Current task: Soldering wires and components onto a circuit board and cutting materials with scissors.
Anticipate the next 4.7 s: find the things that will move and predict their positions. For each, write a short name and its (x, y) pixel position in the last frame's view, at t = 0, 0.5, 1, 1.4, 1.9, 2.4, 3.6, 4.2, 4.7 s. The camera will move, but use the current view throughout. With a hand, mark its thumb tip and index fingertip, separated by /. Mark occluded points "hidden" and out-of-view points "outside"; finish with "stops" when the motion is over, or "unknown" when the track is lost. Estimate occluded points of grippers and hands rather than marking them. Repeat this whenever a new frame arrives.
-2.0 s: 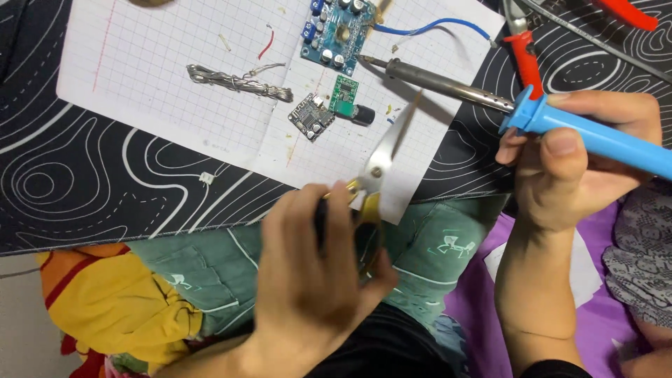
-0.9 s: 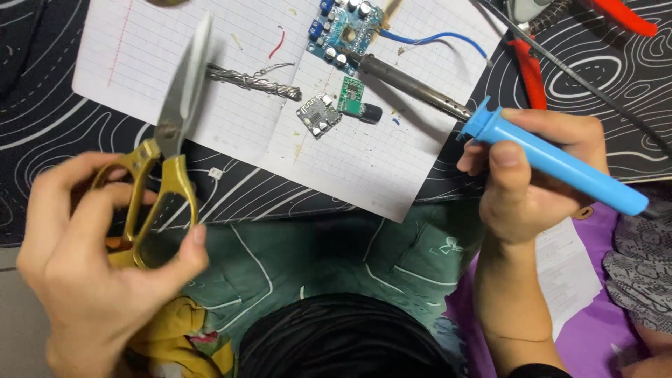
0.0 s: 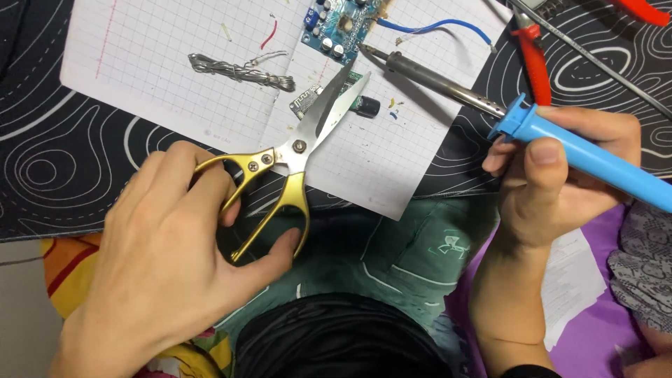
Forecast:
gold-handled scissors: (294, 153) (299, 146) (299, 148) (302, 144) (301, 146) (295, 147) (224, 157) (189, 129) (229, 177)
blue-handled soldering iron: (517, 121) (516, 118) (516, 116) (516, 114) (515, 111) (517, 110) (530, 125) (541, 129) (627, 86)
left hand: (290, 235)/(216, 232) (292, 220)/(239, 234) (287, 216)/(242, 242) (288, 215)/(244, 239) (285, 211)/(248, 232) (277, 205)/(238, 254) (282, 269)/(240, 274) (244, 254)/(171, 229) (263, 269)/(195, 252)
right hand: (546, 139)/(561, 120) (550, 137)/(558, 117) (550, 132)/(555, 116) (550, 127)/(555, 115) (551, 123)/(553, 111) (550, 116)/(554, 109) (566, 142)/(567, 125) (577, 144)/(577, 132) outside/(646, 95)

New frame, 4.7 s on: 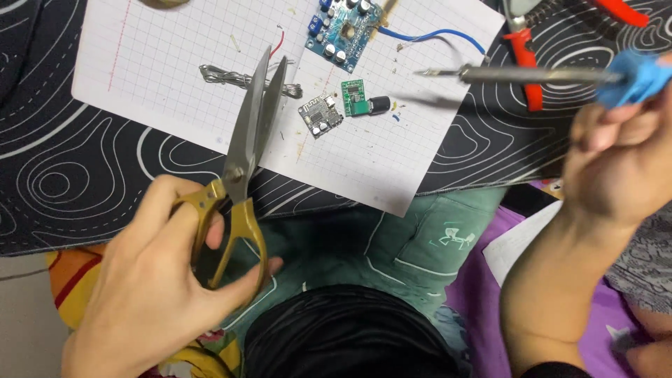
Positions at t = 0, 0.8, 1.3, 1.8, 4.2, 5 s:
gold-handled scissors: (236, 178) (265, 110) (269, 111) (269, 111) (170, 13) (170, 13)
blue-handled soldering iron: (614, 78) (524, 96) (514, 126) (458, 176) hidden hidden
blue circuit board with blue wire: (344, 33) (344, 33) (344, 33) (344, 33) (333, 8) (367, 48)
left hand: (273, 267)/(207, 253) (267, 179)/(194, 192) (273, 178)/(203, 189) (277, 181)/(201, 203) (333, 51)/(286, 9) (277, 69)/(299, 94)
right hand: outside/(631, 86) (561, 102)/(548, 97) (542, 143)/(544, 127) (461, 211)/(477, 186) (513, 60)/(500, 73) (418, 41)/(417, 61)

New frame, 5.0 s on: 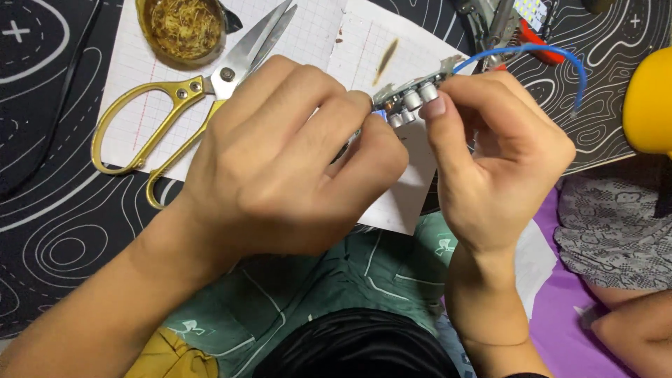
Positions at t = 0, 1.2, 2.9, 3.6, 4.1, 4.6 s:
blue-handled soldering iron: hidden hidden (540, 35) (498, 67) (542, 61) (537, 46)
blue circuit board with blue wire: (412, 97) (406, 91) (352, 58) (355, 66) stops
left hand: (362, 122)/(363, 138) (420, 116)/(358, 152) (346, 93)/(346, 18) (350, 103)/(346, 24) (350, 104)/(340, 40) (347, 106)/(334, 50)
right hand: (436, 86)/(433, 101) (436, 87)/(439, 100) (577, 42)/(582, 69) (540, 50)/(525, 88) (606, 63)/(569, 77) (620, 31)/(569, 67)

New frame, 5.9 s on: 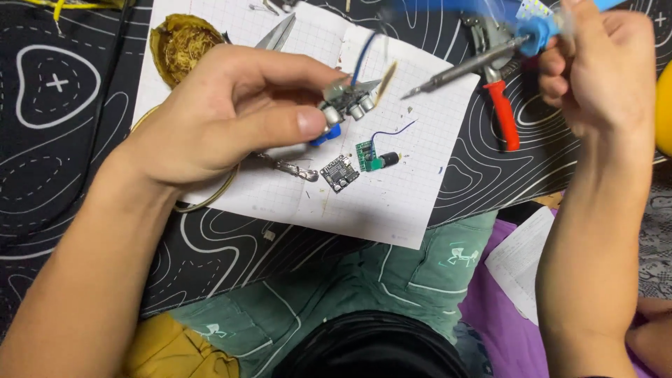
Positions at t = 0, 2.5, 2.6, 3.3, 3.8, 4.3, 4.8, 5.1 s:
gold-handled scissors: (268, 44) (441, 120) (438, 129) (393, 166) (485, 177) (475, 170) (460, 188) (510, 148)
blue-handled soldering iron: (527, 40) outside stops
blue circuit board with blue wire: (344, 105) (226, 37) (231, 35) (249, 82) (299, 166) (308, 196) (309, 217) (299, 123)
left hand: (324, 125)/(351, 110) (192, 21)/(241, 27) (195, 39)/(231, 8) (229, 98)/(276, 86) (251, 192)/(338, 131) (260, 224)/(351, 183) (250, 242)/(358, 192) (285, 158)/(304, 98)
right hand: outside/(583, 57) (499, 171)/(508, 143) (490, 182)/(496, 161) (404, 208)/(394, 207) (455, 206)/(496, 173) (499, 167)/(524, 160) (451, 208)/(464, 177) (522, 179)/(516, 154)

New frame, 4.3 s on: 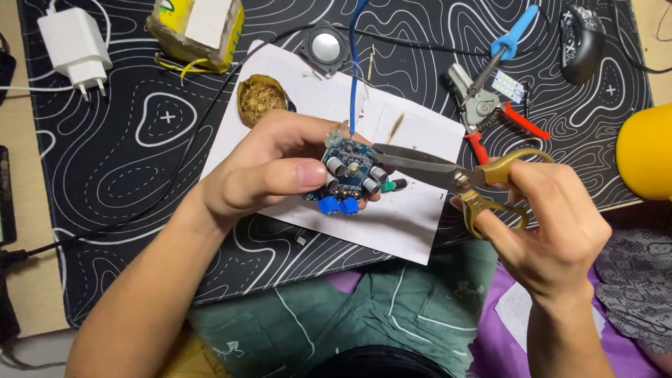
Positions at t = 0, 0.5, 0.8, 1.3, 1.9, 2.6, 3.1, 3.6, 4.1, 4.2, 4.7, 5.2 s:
gold-handled scissors: (467, 182) (458, 198) (498, 173) (474, 194) (487, 212) (480, 230) (477, 212) (476, 204) stops
blue circuit board with blue wire: (350, 171) (350, 183) (341, 134) (205, 149) (212, 141) (212, 141) (212, 141) (212, 141) (212, 141) (212, 141) (219, 128) (208, 142)
left hand: (322, 179)/(376, 172) (318, 185)/(381, 178) (330, 157)/(344, 120) (213, 172)/(201, 116) (405, 178)/(395, 158) (365, 199)/(367, 202) (335, 228)/(330, 226) (394, 250)/(392, 245) (398, 230)/(395, 232) (396, 228)/(393, 226) (279, 152)/(279, 150) (259, 170)/(253, 178)
right hand: (487, 182)/(504, 175) (452, 219)/(461, 193) (510, 200)/(503, 180) (490, 216)/(502, 205) (491, 225)/(513, 208) (485, 240)/(506, 219) (485, 240)/(506, 226) (410, 254)/(415, 243) (409, 248)/(407, 241) (406, 245)/(408, 249) (480, 213)/(477, 219) (463, 217)/(467, 221)

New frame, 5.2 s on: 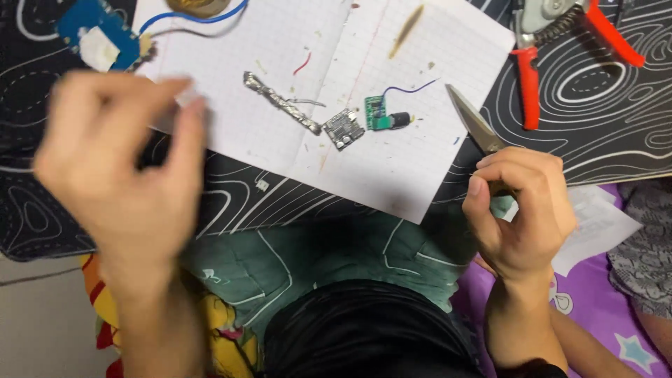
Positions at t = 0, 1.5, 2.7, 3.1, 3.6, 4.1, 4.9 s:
small green circuit board with black knob: (381, 117) (387, 121) (389, 123) (389, 124) (384, 125) (378, 129) (483, 118)
left hand: (201, 86)/(191, 98) (384, 138)/(359, 104) (388, 137)/(370, 108) (388, 138)/(370, 110) (385, 139)/(366, 112) (379, 142)/(363, 111) (480, 136)/(480, 79)
right hand: (479, 172)/(483, 177) outside outside outside outside outside outside

